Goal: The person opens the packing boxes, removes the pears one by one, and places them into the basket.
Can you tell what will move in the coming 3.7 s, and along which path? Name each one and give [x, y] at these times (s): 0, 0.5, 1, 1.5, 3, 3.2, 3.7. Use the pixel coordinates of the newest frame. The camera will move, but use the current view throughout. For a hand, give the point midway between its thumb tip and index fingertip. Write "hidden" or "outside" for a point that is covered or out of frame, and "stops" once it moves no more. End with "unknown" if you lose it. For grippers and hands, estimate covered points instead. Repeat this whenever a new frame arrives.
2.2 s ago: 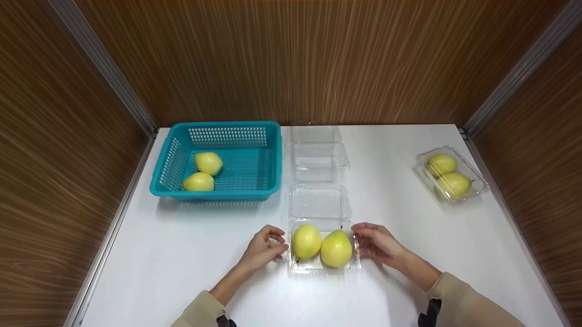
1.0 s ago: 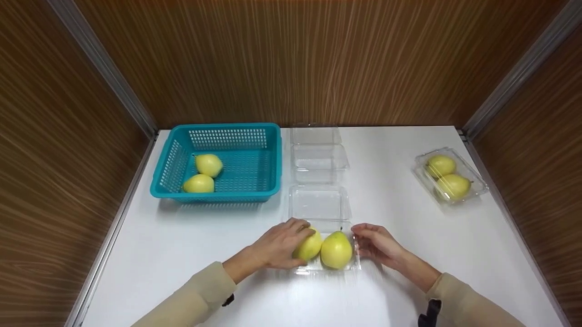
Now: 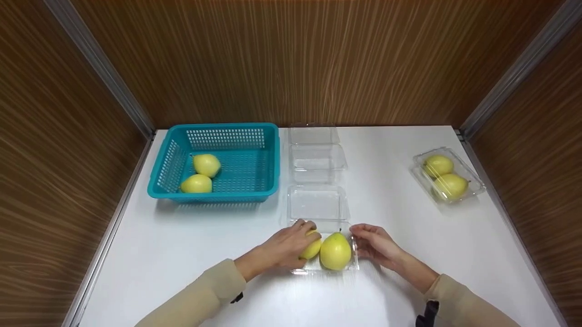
yellow pear: [307, 245] [307, 242] [302, 231] [282, 207] [223, 173] [222, 174] [216, 174]
left hand: [317, 248] [316, 244] [311, 234] [291, 208] [237, 171] [236, 172] [229, 171]

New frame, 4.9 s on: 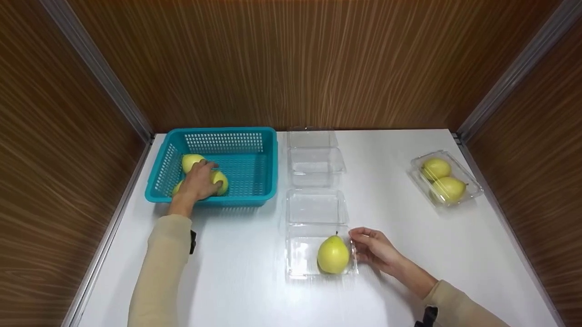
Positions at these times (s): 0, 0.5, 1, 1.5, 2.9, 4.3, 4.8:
yellow pear: [217, 183] [232, 166] stops
left hand: [226, 172] [251, 171] [284, 192] [308, 216] [341, 256] [345, 256] [340, 251]

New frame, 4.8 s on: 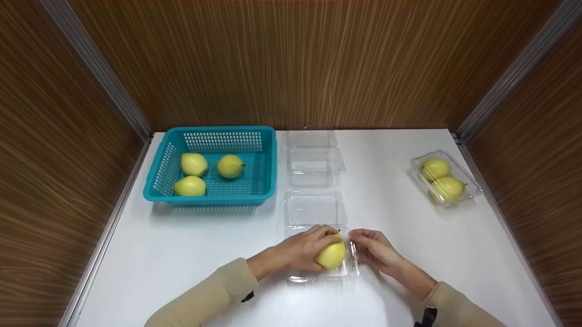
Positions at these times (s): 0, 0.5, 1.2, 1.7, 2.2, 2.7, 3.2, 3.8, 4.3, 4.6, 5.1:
yellow pear: [330, 252] [314, 236] [279, 203] [258, 187] [237, 179] [224, 180] [217, 181] [215, 182] [216, 183] [219, 185] [225, 185]
left hand: [339, 251] [322, 235] [287, 204] [267, 186] [247, 176] [232, 175] [227, 175] [225, 177] [224, 175] [226, 173] [237, 179]

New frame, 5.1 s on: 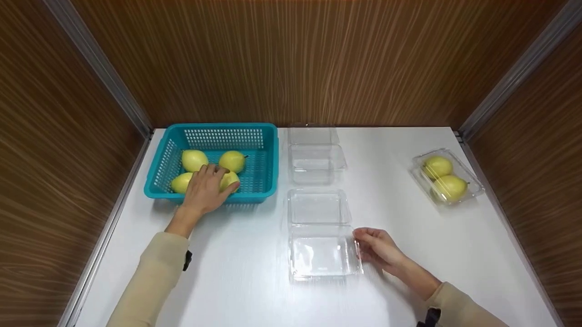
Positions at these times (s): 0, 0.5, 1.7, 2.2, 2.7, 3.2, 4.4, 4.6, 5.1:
open clear plastic clamshell box: [322, 232] [322, 232] [322, 232] [322, 232] [322, 232] [329, 232] [356, 228] [362, 227] [372, 222]
left hand: [239, 176] [247, 189] [249, 191] [270, 214] [295, 238] [305, 241] [336, 236] [340, 234] [351, 228]
right hand: [357, 233] [357, 233] [357, 232] [356, 232] [357, 232] [363, 230] [370, 241] [365, 252] [368, 263]

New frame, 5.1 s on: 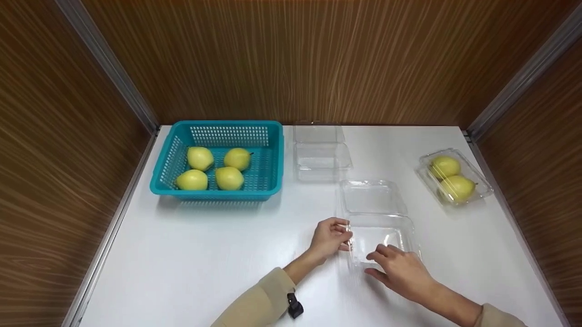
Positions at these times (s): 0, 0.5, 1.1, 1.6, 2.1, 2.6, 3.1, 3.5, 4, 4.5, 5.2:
open clear plastic clamshell box: [376, 222] [381, 219] [385, 215] [387, 204] [387, 194] [388, 183] [385, 173] [384, 166] [381, 158] [378, 153] [376, 152]
left hand: [356, 227] [360, 224] [363, 223] [366, 223] [368, 214] [363, 206] [341, 205] [315, 201] [268, 192] [251, 192] [250, 191]
right hand: [372, 263] [376, 260] [379, 253] [382, 241] [383, 227] [384, 214] [383, 200] [380, 192] [375, 183] [371, 176] [376, 173]

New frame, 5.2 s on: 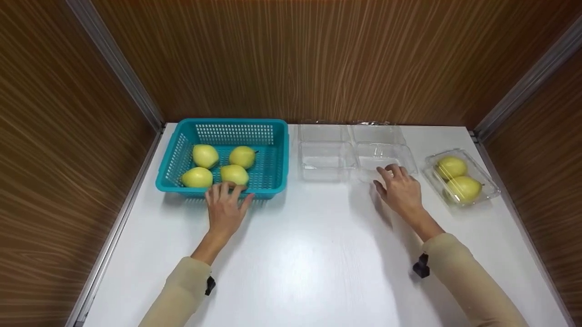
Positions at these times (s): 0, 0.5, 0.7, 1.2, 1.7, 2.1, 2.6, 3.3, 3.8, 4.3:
closed clear box of two pears: [461, 178] [461, 178] [461, 178] [461, 178] [461, 178] [460, 179] [460, 182] [456, 192] [450, 200] [446, 211]
right hand: [381, 173] [407, 174] [420, 175] [446, 181] [455, 186] [457, 188] [460, 195] [458, 207] [454, 216] [450, 230]

